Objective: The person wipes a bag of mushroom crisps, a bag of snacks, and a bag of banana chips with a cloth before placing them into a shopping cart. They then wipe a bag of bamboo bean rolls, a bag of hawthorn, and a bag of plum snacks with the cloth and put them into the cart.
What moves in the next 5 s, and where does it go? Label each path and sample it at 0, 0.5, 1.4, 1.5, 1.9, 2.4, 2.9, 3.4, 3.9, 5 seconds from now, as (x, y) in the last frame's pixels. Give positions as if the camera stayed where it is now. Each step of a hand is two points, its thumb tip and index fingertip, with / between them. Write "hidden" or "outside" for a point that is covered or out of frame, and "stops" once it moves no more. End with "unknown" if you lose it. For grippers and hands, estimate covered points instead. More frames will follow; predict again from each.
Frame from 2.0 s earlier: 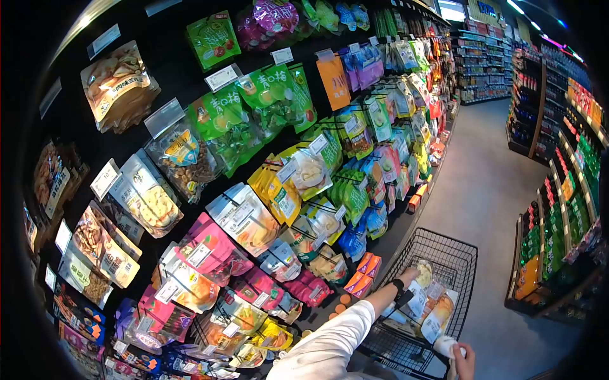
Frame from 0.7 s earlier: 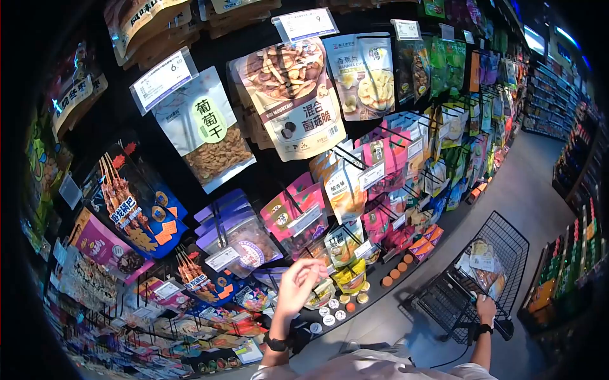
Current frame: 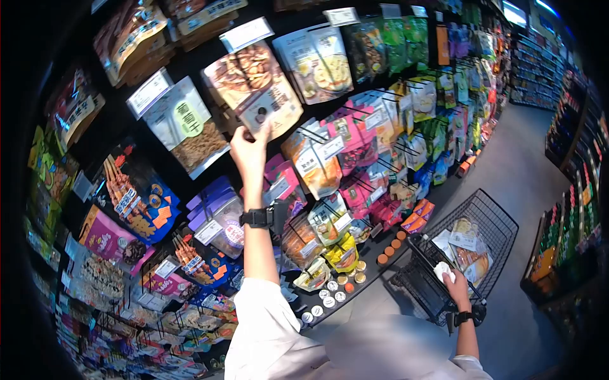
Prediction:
beige bag of mixed mushroom crisps: (253, 93) (280, 92) (469, 223) (471, 225) (461, 232) (430, 227) (430, 221) (441, 237) (451, 247) (443, 249)
white cloth: (443, 272) (463, 266) (471, 258) (471, 260) (462, 263) (447, 267) (446, 263) (471, 239) (476, 252) (469, 253)
black wire shopping cart: (457, 255) (458, 249) (466, 239) stops
left hand: (269, 125)/(252, 132) (272, 139)/(268, 138) (433, 256)/(436, 226) (435, 316)/(450, 276) (436, 366)/(453, 322) (415, 258)/(413, 237) (409, 236)/(413, 228) (434, 265)/(432, 242) (341, 319)/(286, 265) (356, 314)/(277, 256)
right hand: (447, 274)/(451, 274) (457, 260)/(458, 266) (454, 252)/(456, 246) (456, 253)/(458, 247) (447, 260)/(452, 255) (437, 263)/(442, 243) (421, 270)/(421, 245) (450, 249)/(455, 230) (456, 258)/(460, 247) (449, 259)/(457, 247)

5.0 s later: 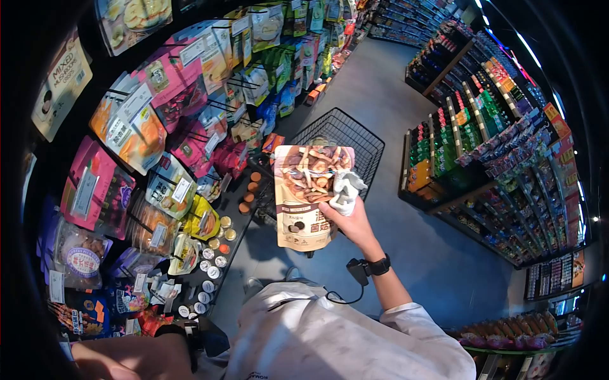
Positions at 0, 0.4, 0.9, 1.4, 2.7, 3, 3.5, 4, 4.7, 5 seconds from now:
beige bag of mixed mushroom crisps: (310, 196) (310, 195) (308, 194) (309, 193) (272, 192) (268, 197) (253, 187) (271, 205) (262, 195) (271, 196)
white cloth: (345, 192) (346, 191) (346, 189) (346, 189) (273, 213) (275, 198) (283, 207) (300, 188) (299, 211) (306, 209)
right hand: (322, 206)/(327, 188) (321, 205)/(327, 185) (320, 205)/(327, 183) (322, 204)/(328, 182) (284, 219)/(282, 205) (289, 200)/(290, 183) (292, 215)/(292, 198) (304, 193)/(311, 178) (306, 211)/(304, 191) (315, 202)/(316, 172)

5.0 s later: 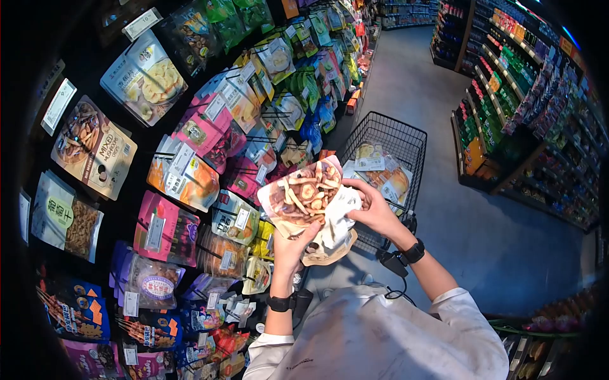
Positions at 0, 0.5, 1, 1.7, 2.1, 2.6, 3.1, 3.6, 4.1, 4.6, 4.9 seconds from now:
beige bag of mixed mushroom crisps: (307, 209) (286, 203) (276, 203) (273, 189) (296, 185) (292, 218) (310, 228) (317, 224) (311, 220) (312, 228) (327, 245)
white cloth: (340, 215) (337, 226) (326, 222) (330, 203) (344, 195) (331, 221) (338, 195) (335, 211) (325, 241) (317, 240) (322, 224)
left hand: (318, 224)/(311, 210) (285, 213)/(282, 203) (275, 215)/(276, 203) (278, 208)/(284, 191) (302, 213)/(299, 200) (255, 208)/(298, 193) (287, 224)/(327, 206) (312, 227)/(310, 197) (302, 223)/(314, 208) (279, 209)/(308, 200) (294, 209)/(318, 202)
right hand: (345, 207)/(342, 180) (342, 227)/(334, 206) (329, 218)/(326, 208) (335, 204)/(327, 200) (346, 191)/(345, 180) (341, 226)/(326, 220) (346, 201)/(337, 182) (347, 214)/(333, 195) (338, 237)/(323, 223) (329, 245)/(311, 237) (325, 228)/(315, 208)

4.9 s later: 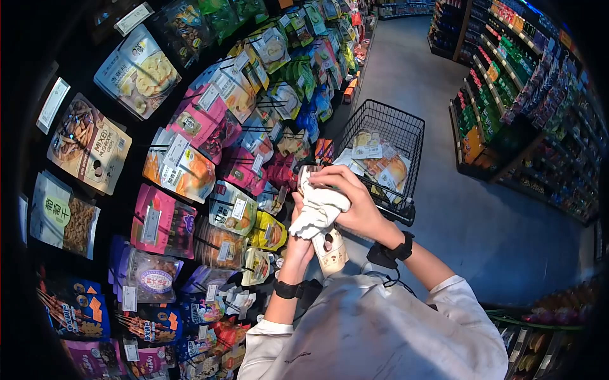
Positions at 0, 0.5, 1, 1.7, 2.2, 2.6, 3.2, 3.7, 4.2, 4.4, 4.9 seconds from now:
beige bag of mixed mushroom crisps: (324, 233) (272, 202) (281, 202) (291, 189) (290, 184) (328, 206) (327, 233) (320, 237) (321, 236) (322, 230) (329, 218)
white cloth: (318, 211) (324, 227) (337, 200) (319, 224) (350, 169) (351, 171) (345, 199) (341, 213) (338, 218) (345, 212) (368, 184)
left hand: (290, 196)/(314, 189) (233, 200)/(258, 175) (246, 206)/(278, 189) (290, 190)/(301, 183) (295, 194)/(288, 184) (326, 215)/(323, 199) (324, 223)/(328, 215) (324, 219)/(324, 217) (325, 221)/(325, 213) (325, 218)/(323, 211) (300, 203)/(312, 202)
right hand: (321, 215)/(310, 194) (332, 224)/(318, 210) (336, 212)/(328, 200) (327, 219)/(327, 202) (355, 181)/(361, 165) (358, 173)/(361, 152) (351, 203)/(338, 184) (349, 212)/(336, 193) (344, 219)/(333, 205) (349, 216)/(342, 199) (365, 195)/(360, 179)

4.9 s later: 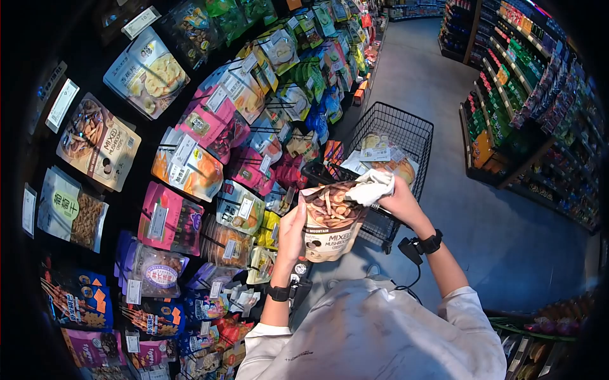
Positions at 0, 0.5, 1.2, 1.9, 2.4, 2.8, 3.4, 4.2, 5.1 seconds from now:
beige bag of mixed mushroom crisps: (332, 220) (322, 202) (319, 173) (319, 212) (321, 209) (313, 228) (225, 225) (249, 176) (387, 115)
white cloth: (371, 187) (355, 206) (360, 196) (351, 196) (366, 183) (360, 191) (332, 198) (333, 198) (431, 157)
left hand: (303, 205)/(316, 204) (275, 196)/(288, 185) (300, 198)/(278, 195) (324, 228)/(325, 205) (324, 218)/(324, 208) (320, 231)/(321, 219) (256, 226)/(261, 210) (258, 206)/(265, 195) (372, 153)/(368, 145)
right hand: (368, 198)/(364, 182) (355, 217)/(348, 201) (365, 201)/(359, 186) (349, 209)/(343, 191) (361, 196)/(358, 179) (358, 198)/(356, 185) (325, 210)/(322, 196) (327, 206)/(323, 190) (429, 156)/(426, 155)

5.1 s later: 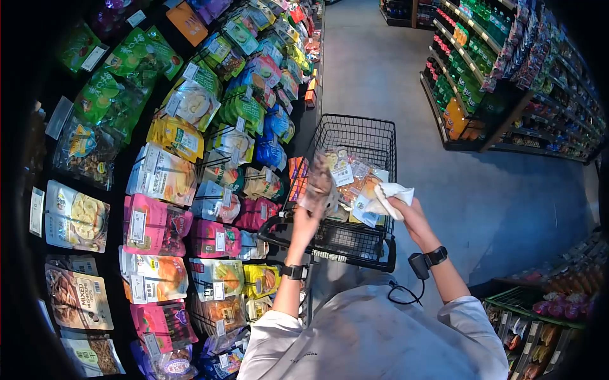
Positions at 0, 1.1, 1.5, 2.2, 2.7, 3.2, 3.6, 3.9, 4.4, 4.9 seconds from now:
beige bag of mixed mushroom crisps: (317, 185) outside stops
white cloth: (393, 198) (328, 257) (341, 304) (366, 369) outside outside outside outside stops
black wire shopping cart: (347, 190) (334, 227) (338, 269) (343, 353) outside outside outside stops
left hand: (321, 209)/(316, 198) (278, 358)/(279, 353) outside/(282, 379) outside outside unknown
right hand: (390, 199)/(386, 194) (330, 264)/(338, 252) (346, 308)/(354, 298) (368, 372)/(373, 366) outside outside outside outside outside outside

